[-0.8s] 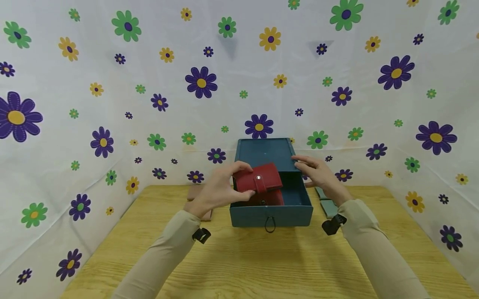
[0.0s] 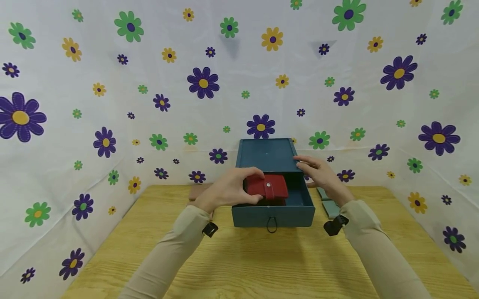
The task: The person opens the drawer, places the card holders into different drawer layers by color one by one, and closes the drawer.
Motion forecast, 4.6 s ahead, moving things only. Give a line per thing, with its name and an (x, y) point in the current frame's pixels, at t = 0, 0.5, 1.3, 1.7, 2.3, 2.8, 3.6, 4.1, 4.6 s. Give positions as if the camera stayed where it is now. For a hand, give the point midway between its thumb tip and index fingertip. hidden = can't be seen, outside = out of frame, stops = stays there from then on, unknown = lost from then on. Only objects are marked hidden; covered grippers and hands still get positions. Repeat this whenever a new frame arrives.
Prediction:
left hand: (254, 186) (249, 183) (241, 184) (242, 186) (248, 198) (253, 205) (266, 226) (266, 229) (265, 225)

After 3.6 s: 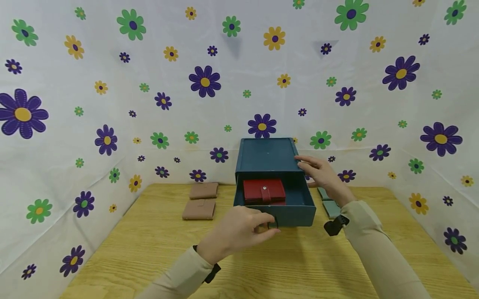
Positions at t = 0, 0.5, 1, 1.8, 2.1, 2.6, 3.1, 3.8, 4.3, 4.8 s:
teal drawer: (273, 208) (273, 209) (273, 207) (272, 198) (272, 193) (271, 186) (270, 182) stops
left hand: (266, 225) (267, 228) (266, 224) (264, 210) (264, 205) (263, 195) (263, 189) (263, 189) (261, 188) (254, 195)

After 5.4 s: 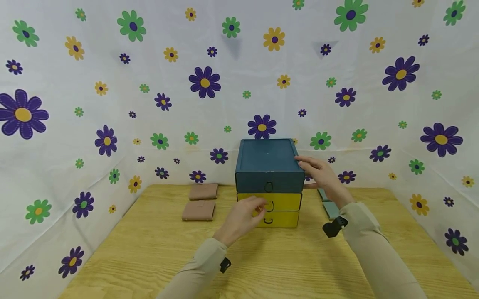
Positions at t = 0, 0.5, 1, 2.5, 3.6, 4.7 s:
yellow drawer: (269, 202) (270, 202) (269, 204) (270, 214) (272, 221) (273, 226)
left hand: (258, 204) (261, 209) (262, 209) (264, 228) (266, 242) (265, 251)

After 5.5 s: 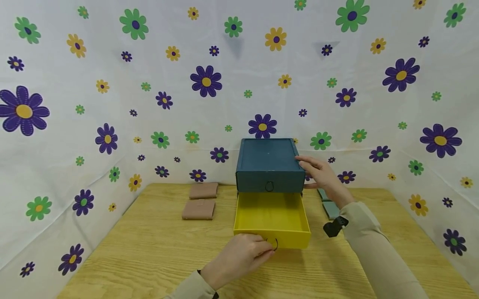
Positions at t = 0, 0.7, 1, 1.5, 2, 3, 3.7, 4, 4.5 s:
left hand: (265, 247) (256, 232) (246, 221) (233, 212) (218, 203) (202, 206) (200, 209) stops

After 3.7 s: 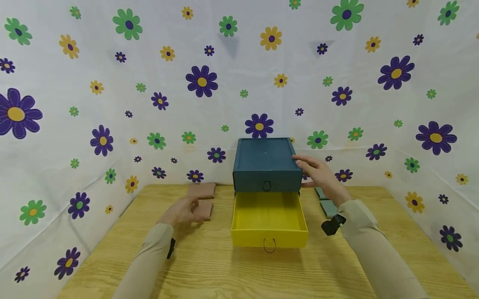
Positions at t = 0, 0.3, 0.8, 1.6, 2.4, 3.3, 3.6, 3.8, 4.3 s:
pinkish-tan card holder: (200, 210) (202, 210) (203, 211) (203, 211) (203, 207) (206, 201) (210, 200) stops

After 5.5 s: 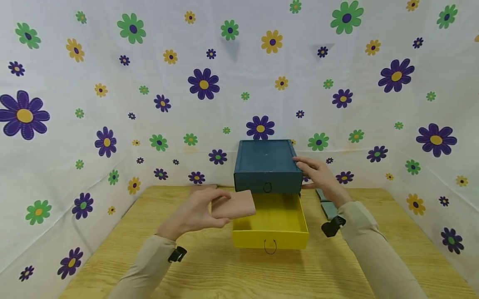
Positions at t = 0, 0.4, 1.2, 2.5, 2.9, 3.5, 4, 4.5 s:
pinkish-tan card holder: (234, 205) (242, 207) (256, 210) (262, 218) (259, 221) stops
left hand: (224, 206) (232, 207) (245, 209) (253, 211) (251, 208) (242, 202) (231, 198) (219, 199)

